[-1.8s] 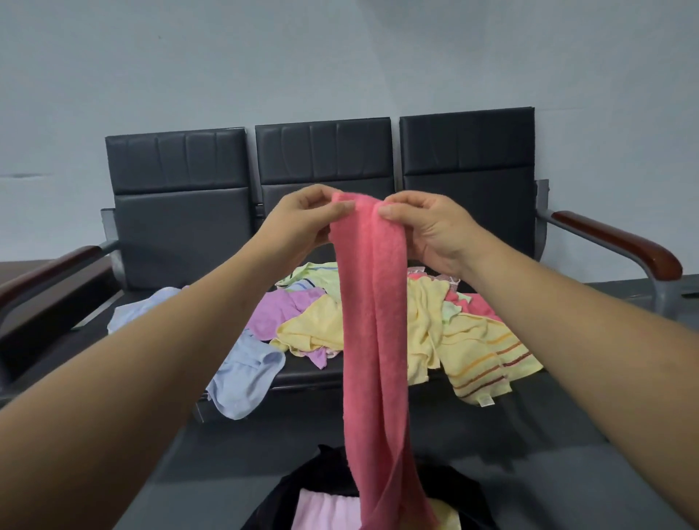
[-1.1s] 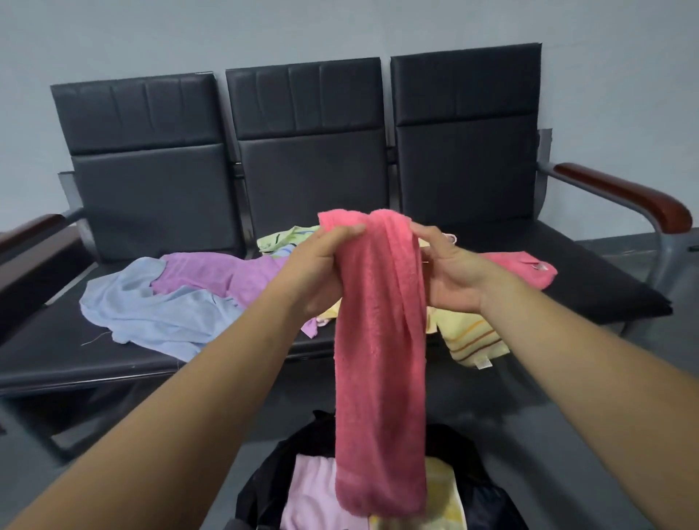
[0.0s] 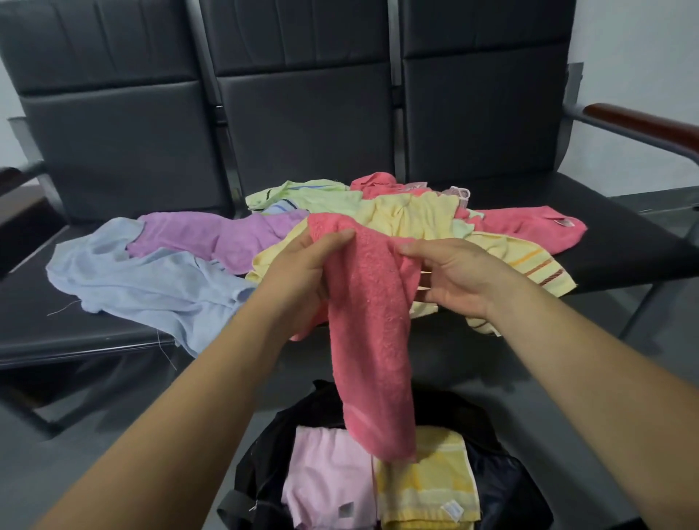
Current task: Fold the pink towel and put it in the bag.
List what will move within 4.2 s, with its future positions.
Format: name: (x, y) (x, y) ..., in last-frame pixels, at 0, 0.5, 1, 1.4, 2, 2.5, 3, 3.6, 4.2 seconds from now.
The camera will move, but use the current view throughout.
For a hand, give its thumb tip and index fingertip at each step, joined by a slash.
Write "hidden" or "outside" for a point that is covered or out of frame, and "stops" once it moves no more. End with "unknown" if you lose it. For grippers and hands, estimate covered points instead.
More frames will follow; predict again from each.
pink towel: (369, 328) (353, 320) (370, 324) (369, 319) (372, 309) (366, 321) (387, 310) (379, 291) (393, 332)
left hand: (353, 233)/(356, 234) (325, 224)/(333, 222) (312, 242)/(326, 236) (321, 236)/(330, 254) (324, 241)/(331, 245) (308, 235)/(320, 234) (314, 241)/(320, 236) (320, 227)/(322, 217) (376, 297)/(383, 288)
right hand: (391, 250)/(382, 258) (397, 256)/(380, 256) (409, 218)/(386, 222) (418, 228)/(403, 232) (416, 222)/(405, 226) (421, 226)/(412, 224) (425, 221)/(419, 216) (429, 208)/(424, 204) (393, 224)/(403, 200)

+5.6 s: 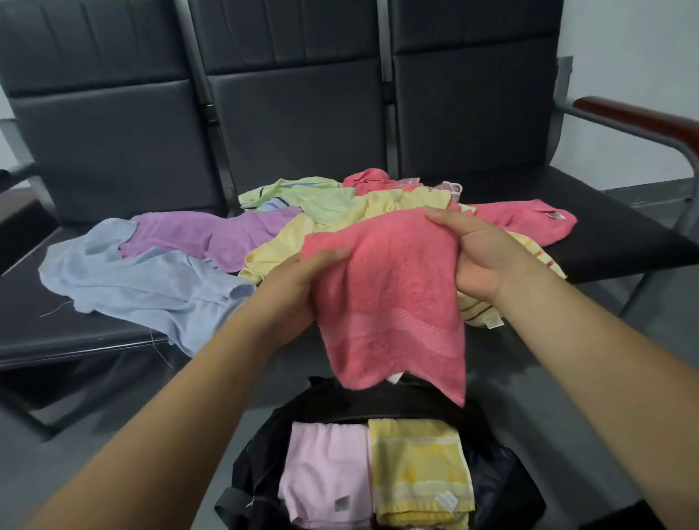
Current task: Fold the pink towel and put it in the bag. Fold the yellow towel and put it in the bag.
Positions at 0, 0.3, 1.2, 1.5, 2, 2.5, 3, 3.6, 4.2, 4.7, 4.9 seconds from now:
pink towel: (393, 297) (355, 293) (407, 302) (436, 315) (432, 431) (420, 458) (434, 442) stops
plain yellow towel: (399, 202) (399, 202) (399, 202) (399, 202) (399, 202) (399, 202) (399, 202) (385, 222) (380, 174) hidden hidden
left hand: (351, 254)/(358, 252) (325, 223)/(347, 233) (361, 271)/(358, 265) (382, 268)/(388, 257) (396, 392)/(395, 384) (376, 460)/(369, 456) (379, 338)/(382, 343) (347, 272)/(344, 263) (383, 183)/(388, 152) (374, 50)/(368, 82) (350, 37)/(334, 47)
right hand: (418, 207)/(404, 210) (405, 227)/(381, 230) (453, 247)/(450, 241) (471, 260)/(470, 244) (449, 407)/(451, 393) (456, 458)/(455, 427) (421, 330)/(418, 334) (421, 260)/(418, 253) (409, 100)/(402, 100) (378, 99)/(367, 52) outside

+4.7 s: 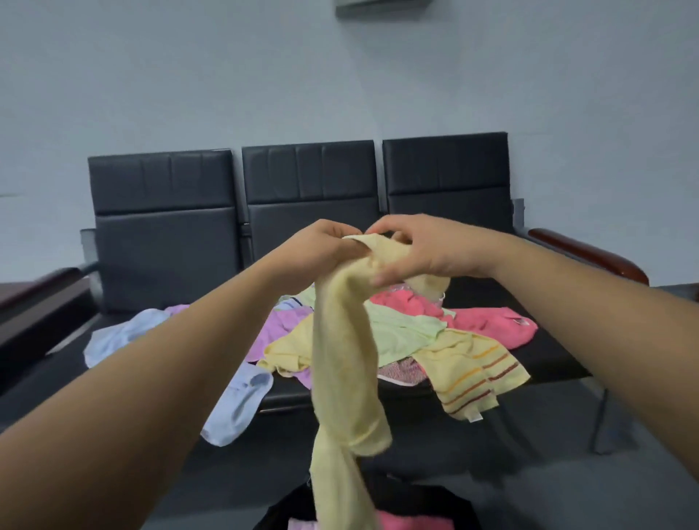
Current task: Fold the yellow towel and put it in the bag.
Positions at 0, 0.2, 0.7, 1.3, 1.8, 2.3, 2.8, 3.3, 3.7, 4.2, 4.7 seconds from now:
plain yellow towel: (347, 355) (339, 341) (359, 372) (375, 380) (385, 405) (384, 365) (373, 331) (370, 375) (378, 360) (366, 403) (362, 401)
left hand: (368, 255)/(365, 264) (357, 246)/(348, 251) (321, 287)/(310, 293) (316, 259)/(321, 254) (373, 258)/(351, 268) (342, 281)/(310, 291) (326, 194)/(319, 192) (360, 229)/(357, 224) (368, 337)/(370, 337) (338, 311)/(363, 314) (354, 375)/(355, 372)
right hand: (369, 281)/(365, 253) (399, 223)/(397, 222) (450, 236)/(447, 239) (455, 242)/(449, 250) (381, 259)/(384, 268) (401, 231)/(405, 244) (427, 196)/(431, 179) (370, 250)/(371, 248) (388, 225)/(384, 225) (387, 325)/(369, 348) (368, 329)/(361, 326)

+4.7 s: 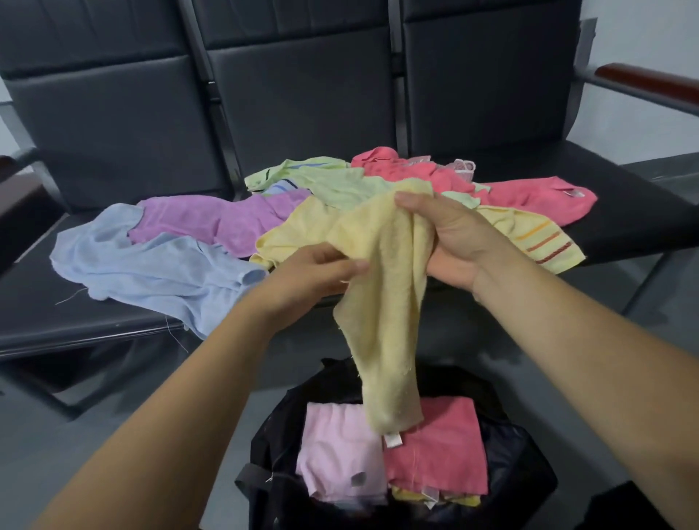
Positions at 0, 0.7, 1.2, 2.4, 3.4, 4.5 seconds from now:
plain yellow towel: (384, 301) (354, 324) (401, 297) (373, 277) (379, 262) (393, 318)
left hand: (374, 268)/(373, 264) (335, 233)/(335, 233) (377, 270)/(378, 267) (315, 209)/(326, 200) (304, 209)/(314, 217) (374, 269)/(383, 265)
right hand: (392, 203)/(380, 201) (381, 238)/(365, 227) (392, 210)/(382, 210) (419, 196)/(411, 191) (426, 182)/(422, 179) (402, 204)/(409, 189)

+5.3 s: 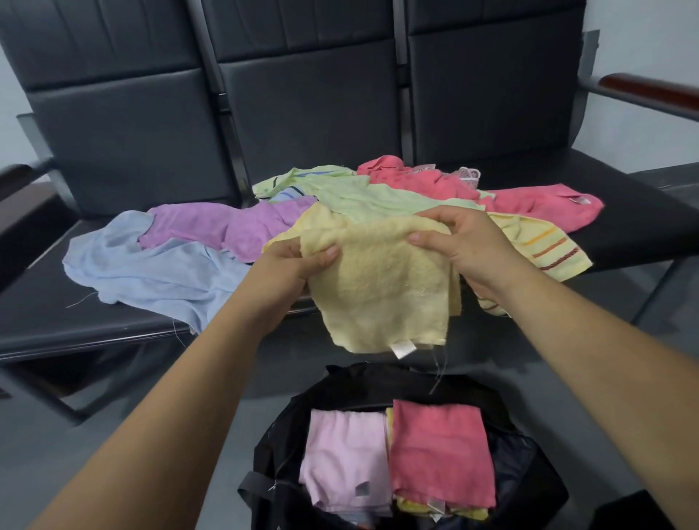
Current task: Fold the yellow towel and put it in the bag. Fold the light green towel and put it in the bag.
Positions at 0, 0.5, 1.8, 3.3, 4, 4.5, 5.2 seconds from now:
plain yellow towel: (382, 284) (386, 285) (375, 273) (344, 453) (346, 432) stops
light green towel: (358, 197) (358, 197) (358, 197) (358, 197) (358, 197) (380, 206) (410, 149)
left hand: (336, 251)/(346, 249) (330, 227)/(335, 236) (299, 210)/(315, 209) (307, 446)/(301, 421) (318, 265)/(325, 269) (357, 253)/(357, 227) (372, 192)/(364, 169)
right hand: (408, 239)/(406, 222) (414, 221)/(412, 192) (412, 210)/(409, 202) (371, 445)/(386, 437) (409, 249)/(404, 253) (411, 249)/(402, 231) (423, 100)/(427, 120)

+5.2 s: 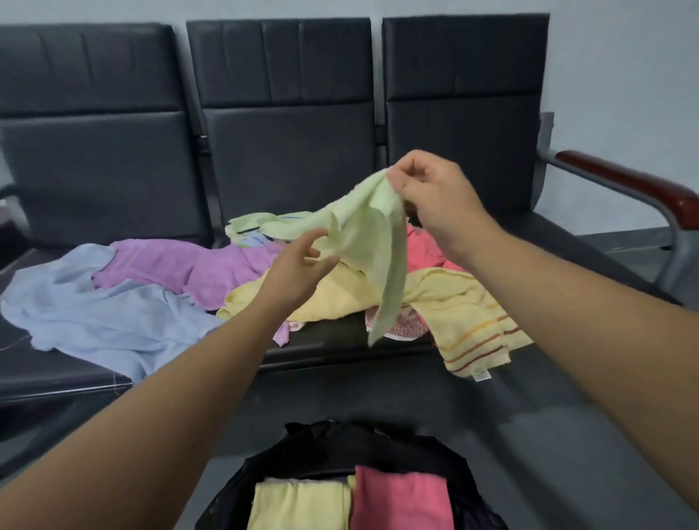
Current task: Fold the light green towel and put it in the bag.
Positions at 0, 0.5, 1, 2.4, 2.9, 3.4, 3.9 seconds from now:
light green towel: (366, 233) (430, 262) (420, 332) (386, 317) (422, 382) (387, 400) (411, 334)
left hand: (338, 254)/(333, 230) (357, 189)/(368, 198) (407, 51)/(447, 148) (222, 140)/(209, 167) (320, 128)/(355, 108) (393, 129)/(368, 165) (319, 168)/(285, 176)
right hand: (387, 178)/(390, 196) (457, 94)/(449, 125) (432, 122)/(405, 111) (584, 119)/(573, 121) (553, 77)/(527, 59) (374, 176)/(377, 182) (503, 114)/(502, 135)

